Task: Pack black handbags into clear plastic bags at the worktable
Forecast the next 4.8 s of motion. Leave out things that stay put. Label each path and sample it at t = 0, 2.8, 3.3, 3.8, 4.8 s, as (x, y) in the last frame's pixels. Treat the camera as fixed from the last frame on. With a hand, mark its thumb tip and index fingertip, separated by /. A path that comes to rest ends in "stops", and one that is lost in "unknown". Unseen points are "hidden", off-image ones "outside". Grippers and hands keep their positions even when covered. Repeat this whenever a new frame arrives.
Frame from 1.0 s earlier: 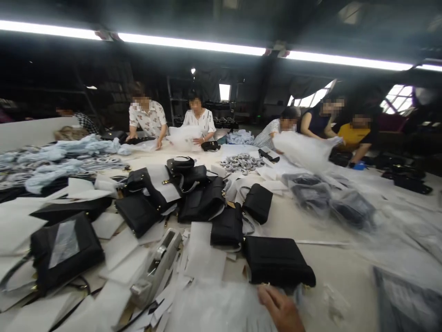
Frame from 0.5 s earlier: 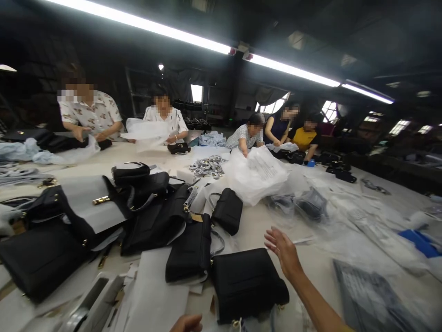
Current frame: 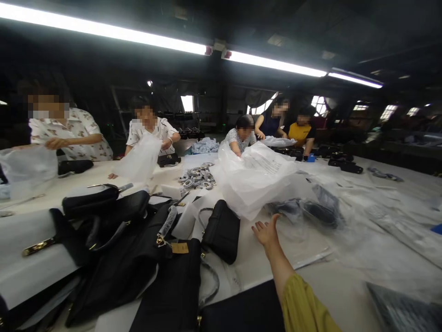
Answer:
stack of clear plastic bags: (256, 180) hidden hidden (252, 210) (252, 210)
single clear plastic bag: (140, 160) (147, 173) (140, 165) (82, 137) hidden

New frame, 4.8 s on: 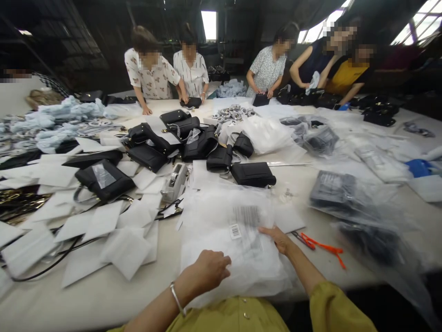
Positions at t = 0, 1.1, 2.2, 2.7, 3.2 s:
single clear plastic bag: (231, 235) (228, 220) (224, 215) (222, 210) (226, 205)
left hand: (228, 274)/(225, 270) (211, 247)/(218, 237) (217, 211)/(218, 209) (212, 215)/(215, 206) (207, 208)/(211, 200)
right hand: (257, 229)/(256, 226) (250, 241)/(243, 227) (219, 193)/(220, 194) (218, 198)/(219, 195) (224, 199)/(222, 196)

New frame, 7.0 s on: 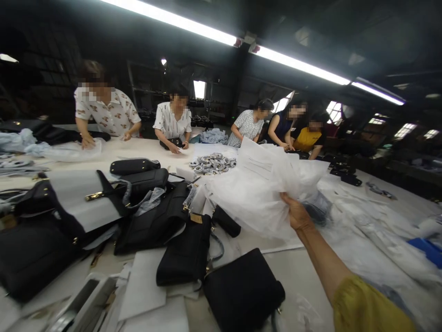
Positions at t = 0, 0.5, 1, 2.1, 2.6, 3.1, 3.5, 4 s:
stack of clear plastic bags: (262, 192) (244, 312) outside outside outside outside outside outside

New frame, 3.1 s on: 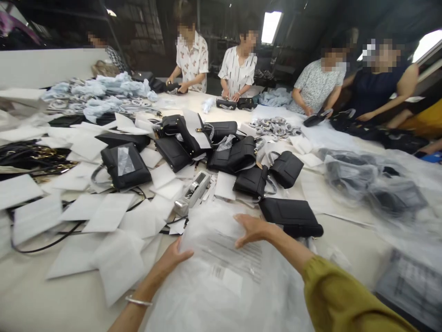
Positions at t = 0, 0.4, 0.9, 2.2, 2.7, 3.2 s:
stack of clear plastic bags: (218, 272) (220, 267) (224, 267) (243, 315) (244, 303) (249, 267)
left hand: (193, 249)/(192, 236) (196, 243)/(195, 233) (195, 256)/(194, 258) outside/(236, 287) outside/(233, 303) (230, 278)/(242, 268)
right hand: (236, 250)/(233, 216) (234, 244)/(231, 210) (249, 248)/(242, 226) (293, 302)/(303, 293) outside unknown

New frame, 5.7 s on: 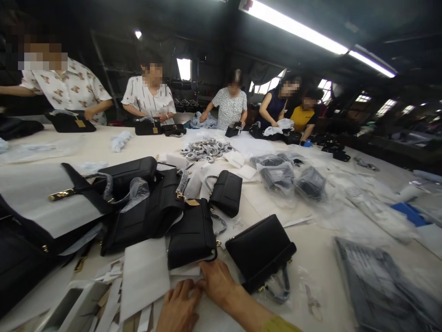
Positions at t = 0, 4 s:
right hand: (202, 285)/(199, 274) (267, 183)/(273, 179)

